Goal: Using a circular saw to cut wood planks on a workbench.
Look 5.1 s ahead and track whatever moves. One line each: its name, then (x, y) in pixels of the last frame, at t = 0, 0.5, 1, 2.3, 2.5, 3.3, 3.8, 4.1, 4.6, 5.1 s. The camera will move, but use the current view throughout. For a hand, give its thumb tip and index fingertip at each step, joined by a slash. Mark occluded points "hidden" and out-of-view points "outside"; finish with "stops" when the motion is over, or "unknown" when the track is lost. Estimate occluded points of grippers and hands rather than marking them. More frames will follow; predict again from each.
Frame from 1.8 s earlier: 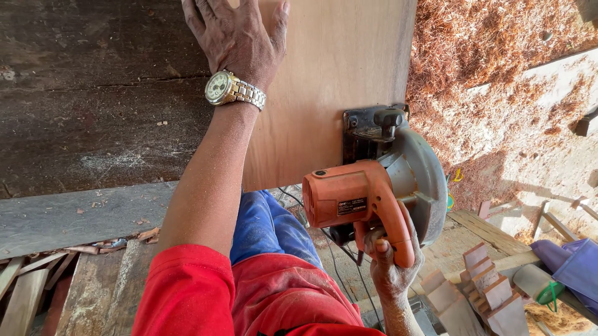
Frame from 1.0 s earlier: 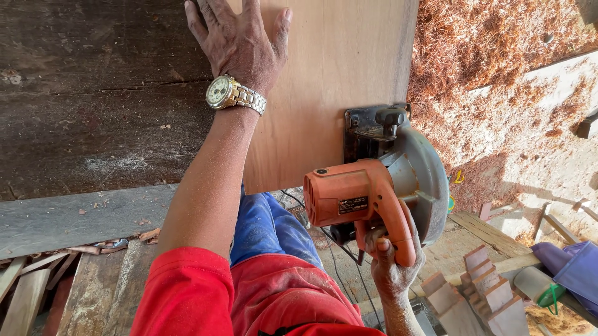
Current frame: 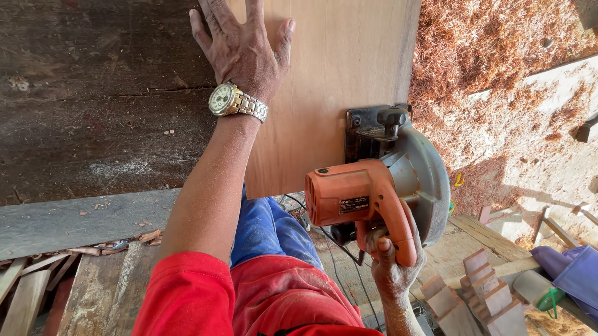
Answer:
orange and grey circular saw: (377, 186) (377, 185) (378, 185) (373, 183) (364, 170) (362, 158) (360, 159) (359, 154) stops
left hand: (287, 21)/outside (289, 23)/outside (290, 25)/outside outside outside outside stops
right hand: (385, 238)/(399, 205) (384, 237)/(399, 204) (385, 236)/(400, 204) (377, 237)/(394, 203) (365, 226)/(386, 196) (358, 221)/(378, 192) (359, 217)/(377, 188) (355, 208)/(377, 181) (354, 197)/(374, 171) (353, 199)/(374, 173)

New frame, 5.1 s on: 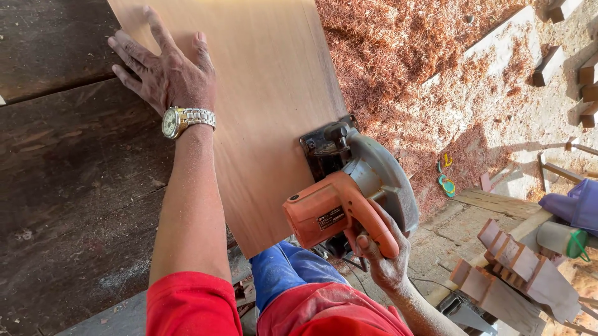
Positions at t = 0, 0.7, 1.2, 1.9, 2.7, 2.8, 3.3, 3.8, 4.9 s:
left hand: (197, 37)/(145, 8) (203, 40)/(151, 11) (207, 38)/(157, 14) (208, 36)/(158, 12) (209, 40)/(160, 16) stops

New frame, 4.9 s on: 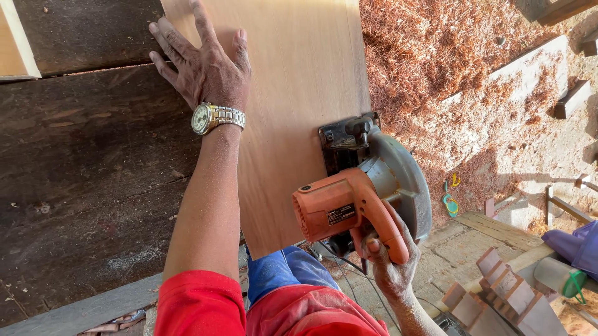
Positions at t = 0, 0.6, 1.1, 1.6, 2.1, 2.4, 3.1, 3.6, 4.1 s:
left hand: (239, 32)/(191, 1) (241, 32)/(193, 1) (242, 33)/(195, 2) (244, 37)/(197, 5) (244, 40)/(198, 9) (245, 41)/(198, 10) (247, 44)/(199, 11) stops

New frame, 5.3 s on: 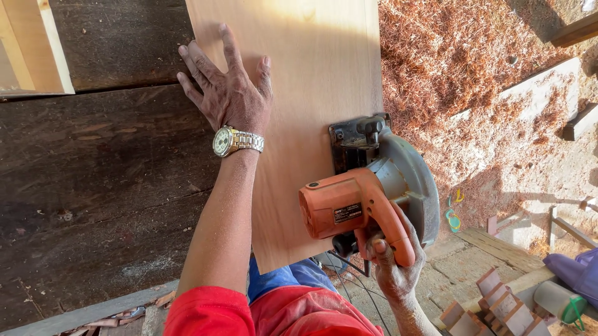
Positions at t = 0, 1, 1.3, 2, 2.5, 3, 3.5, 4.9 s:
orange and grey circular saw: (369, 191) (368, 188) (368, 188) (368, 184) (368, 181) (368, 181) (369, 184) (368, 178)
right hand: (379, 240)/(392, 206) (378, 235)/(391, 202) (378, 234)/(391, 201) (375, 230)/(391, 198) (376, 228)/(390, 195) (378, 228)/(391, 195) (379, 233)/(391, 198) (378, 224)/(390, 194)

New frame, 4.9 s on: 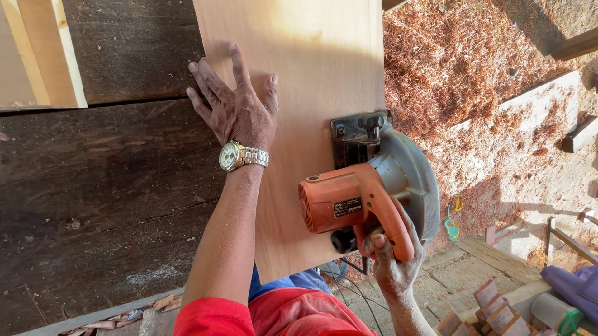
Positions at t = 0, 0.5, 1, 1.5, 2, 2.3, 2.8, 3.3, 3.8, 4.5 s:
right hand: (378, 235)/(391, 204) (379, 234)/(391, 203) (378, 232)/(392, 201) (378, 230)/(391, 200) (378, 230)/(392, 199) (378, 229)/(392, 198) (377, 226)/(391, 196) stops

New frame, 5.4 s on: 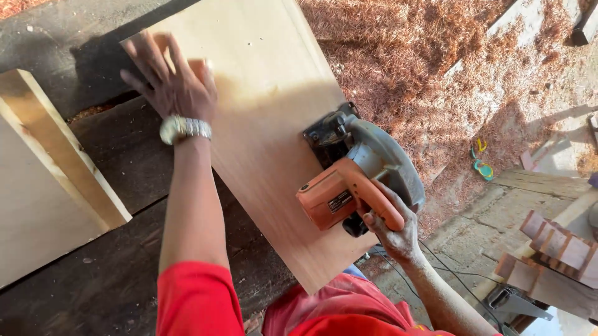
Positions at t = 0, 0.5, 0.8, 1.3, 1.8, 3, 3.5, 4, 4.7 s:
orange and grey circular saw: (358, 174) (356, 171) (354, 170) (355, 168) (353, 170) (352, 165) (350, 164) stops
left hand: (200, 63)/(166, 36) (208, 28)/outside (211, 28)/outside (211, 26)/outside (212, 26)/outside (213, 28)/outside stops
right hand: (366, 216)/(375, 184) (367, 214)/(374, 182) (367, 212)/(374, 179) (366, 210)/(375, 179) (363, 210)/(373, 180) (362, 206)/(373, 177) (360, 205)/(371, 176) stops

